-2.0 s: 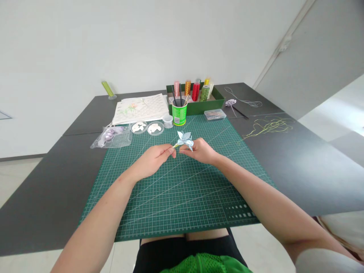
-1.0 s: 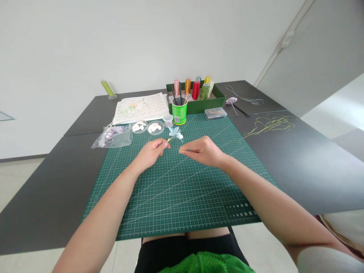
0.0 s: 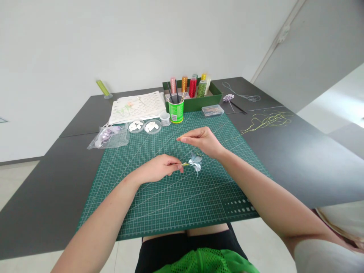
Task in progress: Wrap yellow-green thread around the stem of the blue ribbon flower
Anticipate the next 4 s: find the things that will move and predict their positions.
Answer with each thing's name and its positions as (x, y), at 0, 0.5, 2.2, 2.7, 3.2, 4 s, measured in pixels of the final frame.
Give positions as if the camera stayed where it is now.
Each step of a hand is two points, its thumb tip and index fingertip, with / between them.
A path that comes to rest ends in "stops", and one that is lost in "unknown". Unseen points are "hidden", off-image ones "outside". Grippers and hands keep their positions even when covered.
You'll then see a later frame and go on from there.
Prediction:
blue ribbon flower: (194, 163) (194, 155) (98, 106) (141, 110) (168, 122) (142, 112)
yellow-green thread: (266, 121) (266, 121) hidden (257, 130) (266, 124) (267, 123)
left hand: (182, 166)/(183, 175) (180, 158)/(182, 166) (112, 118)/(114, 121) (142, 124)/(145, 125) (165, 136)/(168, 136) (146, 127)/(149, 127)

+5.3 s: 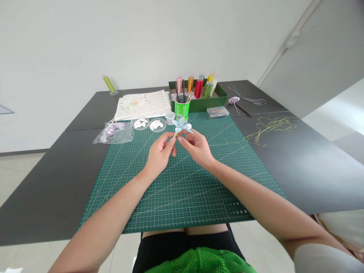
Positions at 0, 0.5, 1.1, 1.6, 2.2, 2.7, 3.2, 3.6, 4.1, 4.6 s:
blue ribbon flower: (181, 126) (174, 125) (194, 148) (203, 163) (196, 142) (172, 122) (177, 129) (194, 153) (198, 161) (199, 157)
left hand: (175, 138)/(180, 137) (171, 137)/(172, 140) (181, 152)/(181, 161) (188, 162)/(189, 169) (182, 148)/(183, 146) (169, 134)/(168, 133) (171, 139)/(169, 140) (182, 157)/(182, 158) (185, 161)/(184, 164) (186, 158)/(184, 161)
right hand: (178, 137)/(178, 138) (182, 142)/(179, 146) (185, 144)/(186, 147) (185, 140)/(191, 144) (183, 144)/(189, 148) (181, 142)/(182, 148) (181, 145)/(182, 150) (185, 141)/(183, 144) (184, 137)/(181, 137) (183, 142)/(182, 144)

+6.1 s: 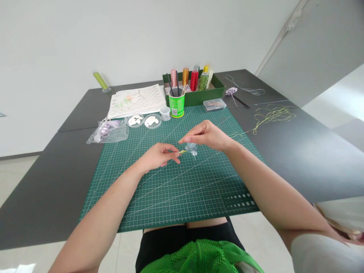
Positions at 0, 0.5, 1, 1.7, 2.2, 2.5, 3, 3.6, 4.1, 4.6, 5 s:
blue ribbon flower: (191, 149) (196, 154) (196, 150) (195, 153) (195, 154) (195, 150) (192, 143) (170, 118) (174, 121) stops
left hand: (181, 155)/(181, 158) (184, 158)/(185, 160) (184, 155)/(185, 159) (183, 157)/(185, 161) (182, 157)/(184, 160) (182, 154)/(182, 157) (177, 148)/(179, 145) (167, 132)/(169, 130) stops
right hand: (183, 142)/(180, 143) (181, 137)/(179, 138) (182, 135)/(180, 137) (184, 135)/(181, 137) (183, 134)/(180, 137) (181, 137)/(180, 139) (181, 142)/(183, 145) (195, 121)/(197, 129) (185, 128)/(178, 127) (176, 139)/(174, 142) (180, 139)/(175, 140)

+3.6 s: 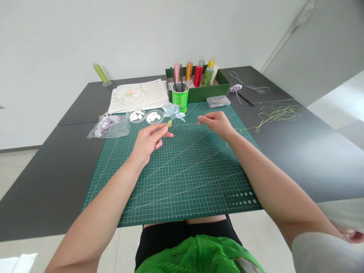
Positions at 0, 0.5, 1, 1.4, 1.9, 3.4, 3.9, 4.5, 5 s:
blue ribbon flower: (173, 114) (177, 116) (177, 116) (176, 117) (186, 127) (194, 149) (197, 153) stops
left hand: (170, 127)/(171, 125) (173, 130)/(175, 128) (172, 130)/(174, 127) (171, 129)/(173, 126) (177, 137)/(180, 139) (182, 150)/(183, 154) (184, 157)/(186, 160) stops
right hand: (199, 117)/(199, 126) (188, 124)/(180, 123) (179, 135)/(176, 138) (183, 135)/(177, 137) (187, 134)/(182, 136) (188, 134)/(188, 139) (185, 132)/(183, 135) stops

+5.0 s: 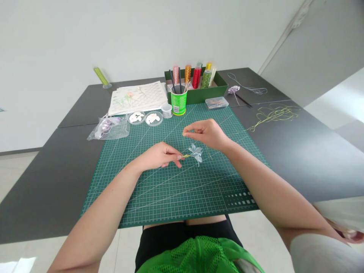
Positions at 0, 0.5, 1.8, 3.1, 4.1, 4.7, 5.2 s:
blue ribbon flower: (195, 153) (191, 137) (192, 148) (198, 150) (198, 152) (172, 115) (173, 118)
left hand: (184, 158)/(185, 163) (179, 144)/(181, 148) (180, 147)/(180, 155) (182, 152)/(184, 159) (182, 151)/(185, 157) (166, 128)/(169, 126) (167, 130)/(170, 129)
right hand: (183, 134)/(184, 136) (184, 137)/(189, 142) (184, 134)/(183, 136) (185, 132)/(185, 135) (184, 134)/(186, 137) (183, 137)/(183, 142) (182, 141)/(186, 148)

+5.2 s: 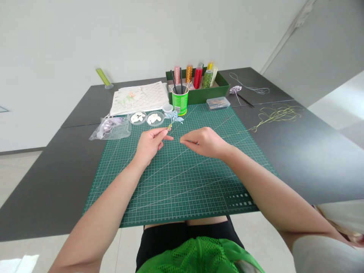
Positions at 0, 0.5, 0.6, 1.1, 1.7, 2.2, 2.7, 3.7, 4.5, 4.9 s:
blue ribbon flower: (173, 118) (183, 137) (185, 145) (196, 151) (202, 153) (178, 120) (168, 115) (185, 137) (200, 150) (187, 128)
left hand: (168, 130)/(171, 130) (178, 145)/(179, 154) (180, 147)/(179, 158) (182, 152)/(184, 162) (186, 154)/(187, 162) (170, 131)/(175, 133) (163, 127)/(167, 126) (177, 145)/(180, 146) (187, 154)/(190, 156) (177, 137)/(179, 134)
right hand: (183, 141)/(187, 148) (182, 139)/(182, 144) (182, 139)/(182, 143) (184, 138)/(184, 140) (186, 139)/(187, 140) (187, 136)/(187, 141) (184, 138)/(184, 144) (182, 141)/(180, 145) (184, 131)/(182, 132) (184, 134)/(189, 138)

